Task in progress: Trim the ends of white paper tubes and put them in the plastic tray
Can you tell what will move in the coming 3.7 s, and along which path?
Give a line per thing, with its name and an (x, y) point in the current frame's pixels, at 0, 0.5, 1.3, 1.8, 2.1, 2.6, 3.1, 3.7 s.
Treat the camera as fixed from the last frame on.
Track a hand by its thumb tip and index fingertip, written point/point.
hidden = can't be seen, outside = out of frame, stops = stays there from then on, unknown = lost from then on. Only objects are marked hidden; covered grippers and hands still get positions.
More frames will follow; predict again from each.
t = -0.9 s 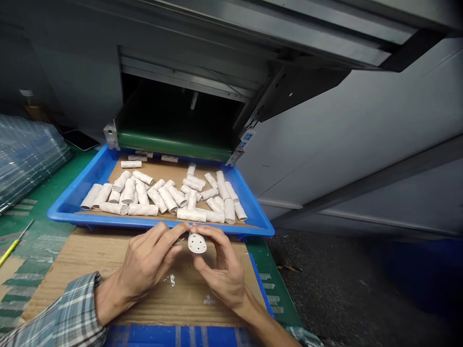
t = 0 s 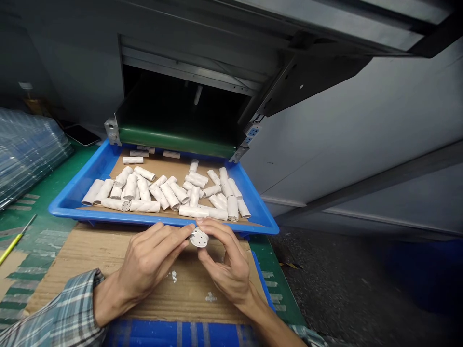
white paper tube: (199, 237) (199, 238) (200, 243) (201, 245) (202, 237) (191, 240) (190, 241) (199, 238)
pink-handled trimming knife: hidden hidden (162, 246) (175, 269) (174, 257) (171, 241) (146, 243) (177, 245)
left hand: (183, 242)/(194, 229) (183, 240)/(195, 229) (187, 246)/(195, 226) (190, 265)/(205, 257) (170, 229)/(172, 229) (191, 251)/(173, 245) (192, 250)/(172, 245) (190, 250)/(180, 249)
right hand: (204, 242)/(199, 228) (204, 241)/(198, 228) (201, 249)/(206, 223) (213, 238)/(195, 211) (195, 248)/(200, 223) (197, 244)/(190, 227) (197, 242)/(187, 226) (197, 244)/(197, 226)

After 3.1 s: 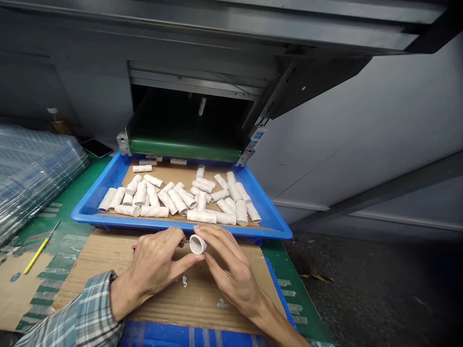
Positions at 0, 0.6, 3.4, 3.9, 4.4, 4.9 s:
white paper tube: (202, 106) (202, 106) (202, 106) (204, 102) (189, 169) (195, 227)
pink-handled trimming knife: (156, 246) (185, 248) (72, 304) (93, 291) (117, 276) (159, 232)
left hand: (199, 253)/(181, 249) (198, 253)/(188, 252) (121, 291)/(105, 300) (162, 217)/(164, 216) (139, 254)/(148, 234) (187, 232)/(185, 216)
right hand: (205, 246)/(194, 229) (205, 247)/(204, 229) (233, 197)/(223, 187) (199, 107)/(203, 105) (188, 178)/(179, 166) (197, 234)/(192, 218)

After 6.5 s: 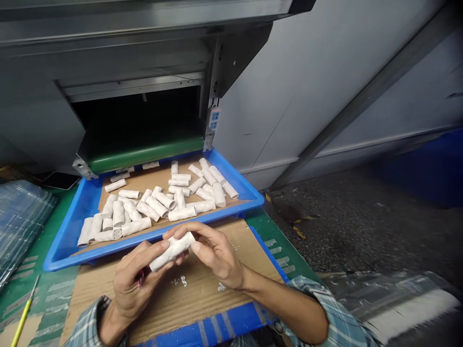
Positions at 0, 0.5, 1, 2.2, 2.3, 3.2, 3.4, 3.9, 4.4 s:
white paper tube: (172, 252) (173, 248) (174, 248) (156, 241) (156, 241) (168, 239) (167, 239) (160, 242) (162, 244)
pink-handled trimming knife: (142, 278) (142, 273) (141, 271) (110, 272) (109, 271) (110, 270) (111, 268) (140, 264) (139, 261)
left hand: (168, 262)/(168, 244) (168, 258)/(164, 243) (168, 259)/(166, 244) (169, 249)/(162, 232) (169, 250)/(162, 233) (171, 249)/(165, 230) (170, 250)/(164, 231) (159, 250)/(157, 232) (157, 248)/(158, 232)
right hand: (191, 245)/(175, 240) (196, 231)/(174, 237) (192, 239)/(175, 238) (183, 244)/(171, 234) (183, 244)/(171, 235) (184, 246)/(171, 237) (183, 247)/(173, 235) (176, 248)/(171, 220) (175, 250)/(170, 234)

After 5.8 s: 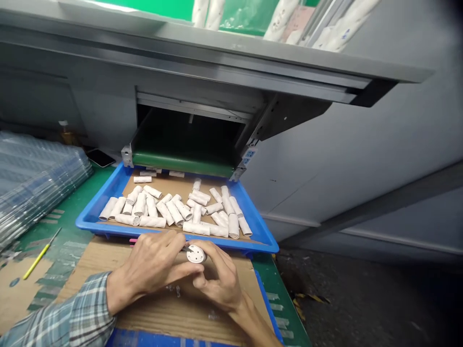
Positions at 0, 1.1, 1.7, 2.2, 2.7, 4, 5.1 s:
pink-handled trimming knife: (135, 241) (133, 246) (131, 246) (132, 250) (133, 249) (136, 252) hidden
left hand: (201, 264)/(179, 255) (191, 261)/(178, 253) (192, 263)/(177, 256) (193, 263)/(179, 256) (192, 261)/(179, 255) (193, 264)/(180, 265) (185, 256)/(194, 237)
right hand: (195, 265)/(190, 246) (200, 261)/(189, 241) (198, 260)/(191, 239) (197, 257)/(194, 247) (197, 261)/(192, 246) (197, 259)/(199, 260) (198, 253)/(197, 239)

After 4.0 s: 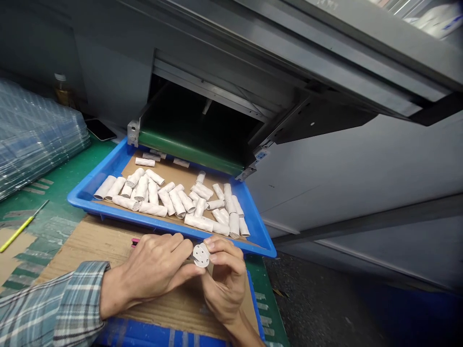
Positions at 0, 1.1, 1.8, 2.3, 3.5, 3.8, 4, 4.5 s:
left hand: (202, 265)/(184, 261) (195, 255)/(206, 235) (195, 254)/(206, 238) (196, 254)/(208, 241) (197, 255)/(208, 242) (194, 251)/(209, 240) (194, 252)/(203, 239) (190, 247)/(199, 235)
right hand: (202, 256)/(210, 261) (203, 251)/(208, 237) (203, 251)/(207, 239) (202, 250)/(208, 242) (203, 249)/(208, 242) (203, 250)/(208, 242) (203, 250)/(208, 243) (210, 245)/(209, 238)

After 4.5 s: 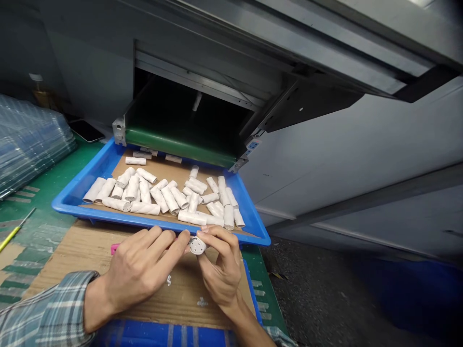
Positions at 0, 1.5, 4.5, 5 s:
pink-handled trimming knife: (116, 249) (107, 264) (130, 247) hidden
left hand: (179, 244)/(188, 231) (181, 251)/(182, 238) (187, 264)/(168, 262) unknown

